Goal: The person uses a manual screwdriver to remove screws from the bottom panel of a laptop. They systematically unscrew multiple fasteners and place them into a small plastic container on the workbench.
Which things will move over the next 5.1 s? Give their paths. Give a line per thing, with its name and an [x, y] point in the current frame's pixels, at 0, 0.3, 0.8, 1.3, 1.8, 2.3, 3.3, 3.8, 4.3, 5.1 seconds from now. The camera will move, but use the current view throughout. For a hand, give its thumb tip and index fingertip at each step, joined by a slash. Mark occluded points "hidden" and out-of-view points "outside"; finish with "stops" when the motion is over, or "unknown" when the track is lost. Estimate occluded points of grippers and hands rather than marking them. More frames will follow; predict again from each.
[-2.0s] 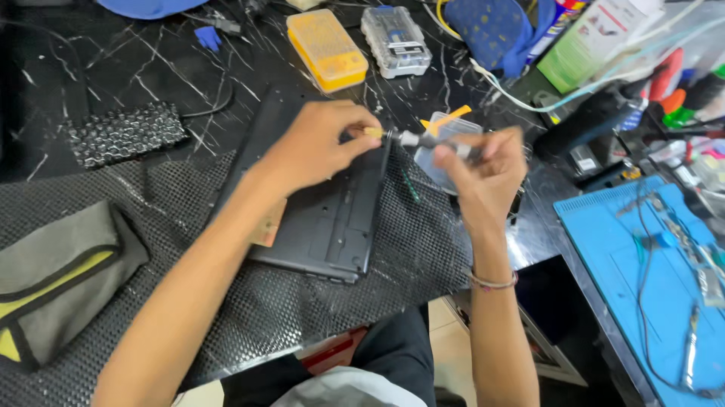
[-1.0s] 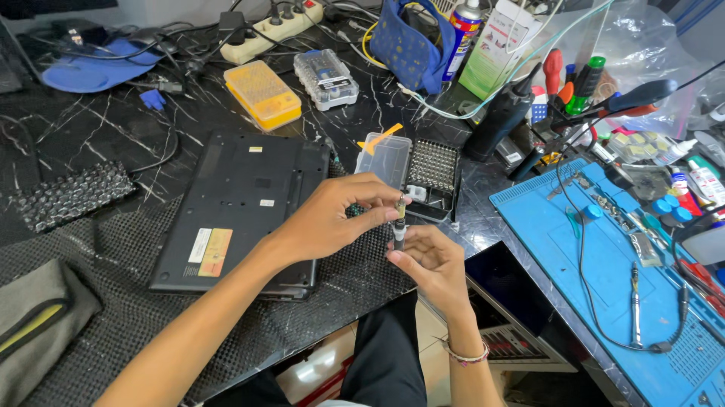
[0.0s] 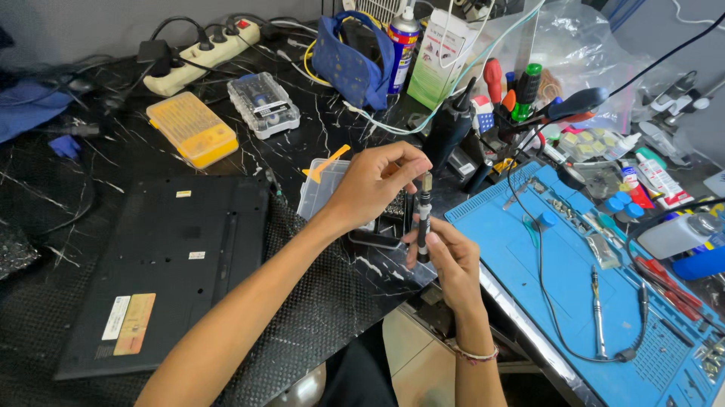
left hand: [426, 163]/[435, 166] [413, 166]/[419, 175] [412, 195]/[423, 196] [411, 200]/[419, 191] [411, 198]/[417, 189] [412, 204]/[418, 195] [391, 222]/[397, 222] [388, 228]/[390, 232] [398, 225]/[396, 211] [396, 225]/[393, 207]
right hand: [430, 233]/[416, 215] [440, 233]/[433, 219] [440, 237]/[433, 224] [435, 243]/[434, 227] [434, 240]/[439, 225] [432, 235]/[440, 221] [435, 241]/[433, 227] [433, 248]/[431, 231] [429, 245]/[424, 232] [421, 250]/[410, 246]

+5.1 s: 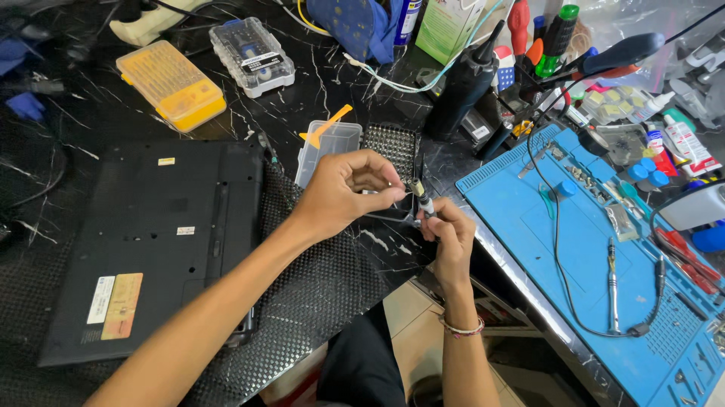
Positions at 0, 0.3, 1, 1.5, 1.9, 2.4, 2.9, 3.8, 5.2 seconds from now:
grey and black screwdriver: [427, 207] [427, 209] [420, 211] [421, 211] [435, 200] [437, 199] [436, 198] [436, 215] [412, 211]
left hand: [403, 198]/[400, 177] [404, 200]/[406, 177] [405, 190]/[398, 172] [406, 196]/[401, 178] [394, 199]/[399, 195] [388, 198]/[396, 205] [407, 174]/[409, 170] [432, 195]/[439, 179] [408, 188]/[419, 186]
right hand: [429, 224]/[417, 219] [429, 224]/[416, 219] [418, 221]/[408, 216] [421, 220]/[409, 215] [432, 209]/[423, 207] [436, 209]/[425, 203] [436, 210]/[425, 204] [435, 227]/[423, 219] [415, 226]/[398, 220]

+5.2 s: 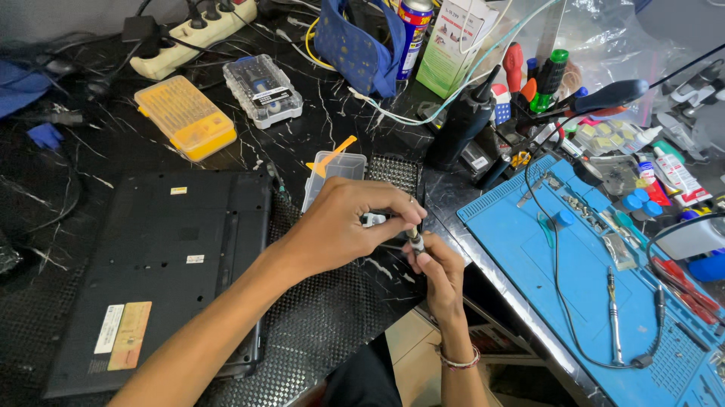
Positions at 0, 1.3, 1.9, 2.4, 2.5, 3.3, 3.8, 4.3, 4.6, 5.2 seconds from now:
grey and black screwdriver: [417, 243] [432, 222] [399, 246] [363, 231] [340, 219] [297, 184] [295, 176] [279, 192] [273, 210] [240, 220]
black laptop: [170, 275] [170, 275] [170, 275] [170, 275] [170, 275] [178, 273] [196, 274] [175, 265] [157, 267] [143, 267]
left hand: [415, 223]/[425, 222] [404, 222]/[405, 222] [399, 229]/[404, 213] [300, 226]/[302, 207] [278, 229]/[278, 213] [235, 210]/[248, 197] [264, 184]/[253, 172] [257, 167]/[232, 147] [250, 157]/[215, 139] [234, 142]/[179, 111]
right hand: [419, 256]/[402, 250] [430, 238]/[422, 221] [389, 258]/[394, 236] [376, 233]/[383, 226] [363, 215]/[364, 209] [290, 193]/[312, 148] [291, 182]/[319, 150] [281, 198]/[316, 184] [281, 221]/[322, 217] [260, 227]/[274, 239]

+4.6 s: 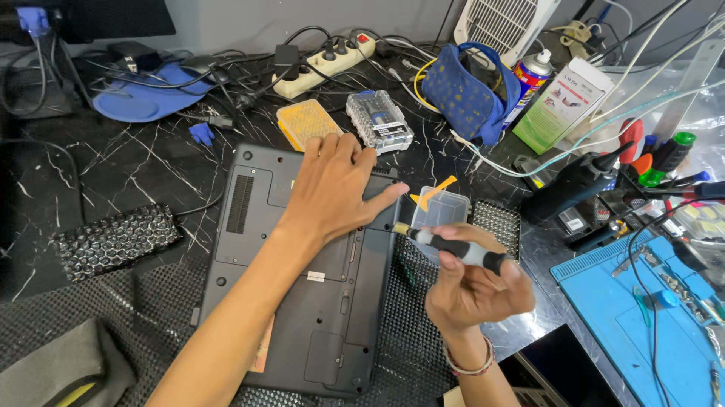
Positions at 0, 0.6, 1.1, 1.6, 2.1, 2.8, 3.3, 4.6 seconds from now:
grey and black screwdriver: [453, 246] [452, 254] [446, 237] [417, 234] [398, 236] [399, 231] [410, 232] [407, 236]
left hand: [402, 189]/[367, 167] [398, 175]/[350, 141] [394, 176]/[344, 162] [398, 177]/[348, 158] [393, 176]/[353, 154] [406, 191]/[352, 160] [403, 186]/[352, 165] [400, 185]/[352, 163]
right hand: [450, 256]/[514, 264] [454, 262]/[508, 281] [450, 245]/[507, 256] [422, 243]/[459, 245] [380, 241]/[405, 240] [391, 234]/[425, 238] [405, 240]/[441, 244] [411, 248]/[433, 248]

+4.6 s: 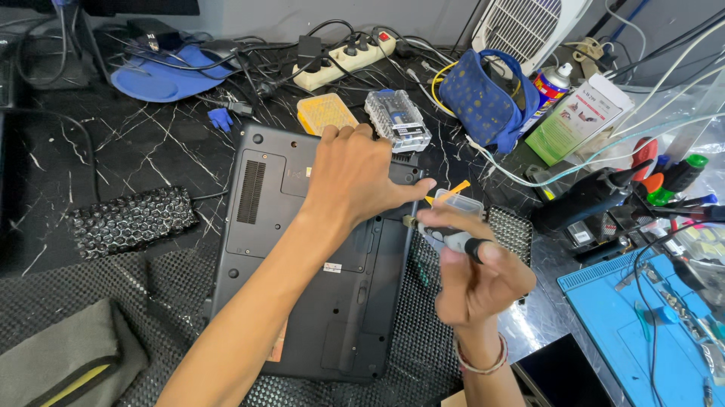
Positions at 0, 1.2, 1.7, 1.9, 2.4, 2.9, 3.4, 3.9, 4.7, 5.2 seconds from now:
grey and black screwdriver: [451, 237] [463, 231] [466, 217] [489, 216] [505, 210] [494, 198] [467, 192] [457, 194] stops
black laptop: [316, 254] [316, 255] [317, 255] [316, 255] [317, 255] [314, 259] [315, 267] stops
left hand: [429, 185]/[380, 161] [432, 187]/[380, 159] [431, 188]/[379, 158] [436, 185]/[377, 159] [434, 187]/[376, 163] [419, 190]/[370, 176] [404, 208]/[371, 190] [393, 230]/[397, 191] [400, 212]/[407, 214] [400, 235]/[403, 197]
right hand: [450, 250]/[483, 251] [432, 226]/[507, 232] [460, 225]/[521, 208] [488, 221]/[554, 215] [507, 215]/[585, 201] [496, 199]/[555, 184] [472, 192]/[519, 174] [466, 194]/[502, 178] [464, 193]/[497, 186] [461, 191]/[497, 185]

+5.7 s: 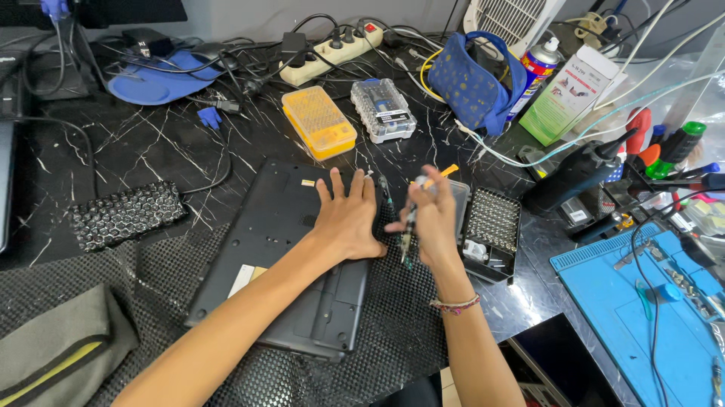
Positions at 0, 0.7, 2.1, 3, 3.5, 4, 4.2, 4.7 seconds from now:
grey and black screwdriver: [413, 209] [396, 207] [422, 280] [414, 247] [417, 259] [417, 273] stops
black laptop: [288, 256] [286, 254] [286, 283] [277, 276] stops
left hand: [379, 253]/[368, 180] [357, 343]/[332, 276] [212, 271]/[205, 256] [395, 308]/[398, 278] [389, 330]/[400, 277] [390, 334]/[402, 276] [390, 333]/[401, 279] [399, 306]/[417, 262]
right hand: [416, 187]/[424, 170] [376, 194]/[385, 174] [390, 284]/[398, 266] [426, 220]/[418, 195] [412, 258]/[439, 221] [411, 278]/[435, 247] [409, 274]/[437, 245] [414, 274]/[440, 243]

